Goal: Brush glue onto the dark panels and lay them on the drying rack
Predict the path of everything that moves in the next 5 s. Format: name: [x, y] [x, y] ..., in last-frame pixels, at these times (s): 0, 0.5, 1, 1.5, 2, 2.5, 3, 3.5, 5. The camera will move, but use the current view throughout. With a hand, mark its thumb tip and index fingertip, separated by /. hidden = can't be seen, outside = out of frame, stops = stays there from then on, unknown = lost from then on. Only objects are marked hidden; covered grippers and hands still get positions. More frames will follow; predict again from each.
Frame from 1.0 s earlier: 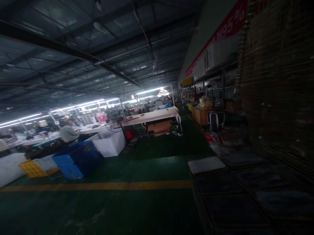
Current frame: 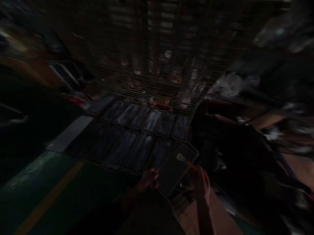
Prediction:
orange-handled glue brush: hidden [200, 164] [193, 165] [173, 198] [194, 158] [192, 158] [189, 159] [170, 177] [189, 168]
left hand: [161, 172]/[159, 174] [162, 176]/[156, 175] [160, 177]/[155, 176] [159, 176]/[155, 176] [159, 177]/[155, 177] [159, 177]/[155, 177] [158, 177]/[155, 177] [159, 177]/[155, 177] [160, 179]/[157, 176]

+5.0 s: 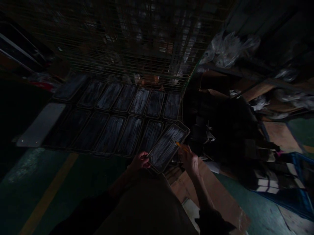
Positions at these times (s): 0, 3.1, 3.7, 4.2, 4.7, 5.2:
orange-handled glue brush: [179, 146] [173, 149] [176, 143] [178, 142] [160, 175] [176, 142]
dark rounded panel: [167, 148] [65, 128] stops
left hand: [151, 159]/[148, 156] [115, 151]/[117, 152] [147, 161]/[144, 160] [149, 161]/[145, 161] stops
right hand: [183, 149]/[179, 145] [173, 157]/[174, 151] [177, 150]/[174, 144] [178, 147]/[175, 143] [163, 180]/[160, 176] [179, 145]/[177, 142]

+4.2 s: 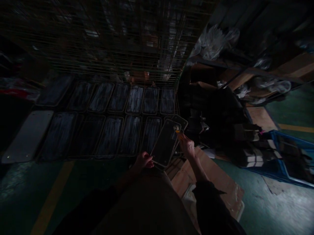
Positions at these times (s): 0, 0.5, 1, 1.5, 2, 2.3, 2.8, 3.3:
orange-handled glue brush: [179, 134] [167, 166] [177, 135] [170, 147] [171, 131] [161, 152] [169, 146] [169, 161]
right hand: [180, 138]/[177, 136] [170, 171]/[167, 167] [181, 137]/[178, 135] [171, 149]/[167, 147] [170, 132]/[167, 129] [164, 158]/[159, 155] [174, 147]/[170, 147] [175, 156]/[172, 158]

